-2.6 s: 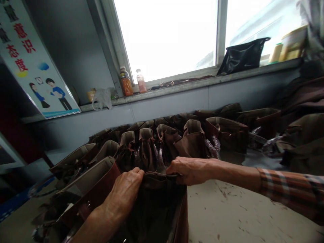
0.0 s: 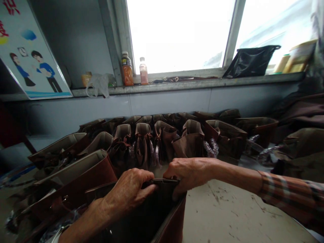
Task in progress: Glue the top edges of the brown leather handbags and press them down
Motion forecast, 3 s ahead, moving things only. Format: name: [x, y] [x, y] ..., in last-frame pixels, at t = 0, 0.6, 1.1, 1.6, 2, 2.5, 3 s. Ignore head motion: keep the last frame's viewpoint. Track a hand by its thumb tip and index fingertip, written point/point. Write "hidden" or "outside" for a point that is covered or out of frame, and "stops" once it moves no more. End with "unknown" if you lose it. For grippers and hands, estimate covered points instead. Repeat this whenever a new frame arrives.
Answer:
brown leather handbag: [144, 215] [145, 211] [146, 214] [151, 220] outside outside outside
left hand: [154, 185]/[149, 192] [157, 182]/[147, 189] [159, 186]/[147, 193] [162, 188]/[149, 199] [154, 185]/[151, 193] outside/[174, 230] [156, 216]/[156, 208]
right hand: [174, 199]/[175, 192] [167, 189]/[180, 183] [165, 190]/[178, 186] [168, 197]/[182, 191] [165, 208]/[173, 212] outside [193, 226]/[196, 218]

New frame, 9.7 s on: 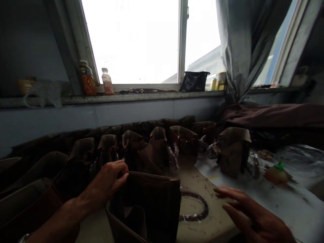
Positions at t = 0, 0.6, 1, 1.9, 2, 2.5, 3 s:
brown leather handbag: [147, 208] [146, 205] [147, 203] [151, 205] [150, 205] [147, 211] [152, 212]
left hand: [128, 172]/[124, 179] [125, 176]/[120, 179] [123, 175]/[122, 178] [126, 178]/[131, 178] [126, 178]/[131, 178] [125, 182]/[131, 181] [135, 178]/[130, 187]

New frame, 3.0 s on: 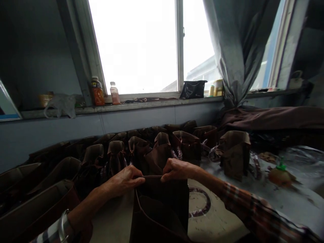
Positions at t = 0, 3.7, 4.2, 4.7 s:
brown leather handbag: [161, 211] [127, 227] [132, 219] [121, 227]
right hand: [162, 181]/[169, 180] [115, 180]/[117, 185] [116, 180]/[117, 179] [112, 186]/[114, 181]

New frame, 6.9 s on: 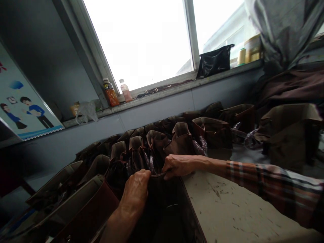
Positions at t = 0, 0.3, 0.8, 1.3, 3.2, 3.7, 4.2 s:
brown leather handbag: [165, 213] [156, 213] [150, 215] [153, 218] hidden hidden hidden
left hand: [143, 181]/[152, 182] [156, 182]/[157, 186] [156, 181]/[151, 188] [159, 180]/[157, 189] unknown
right hand: [162, 182]/[171, 178] [165, 185]/[178, 177] [165, 187]/[177, 177] [164, 186]/[173, 183] [116, 170]/[120, 170] [112, 155]/[115, 155] [123, 163]/[126, 165]

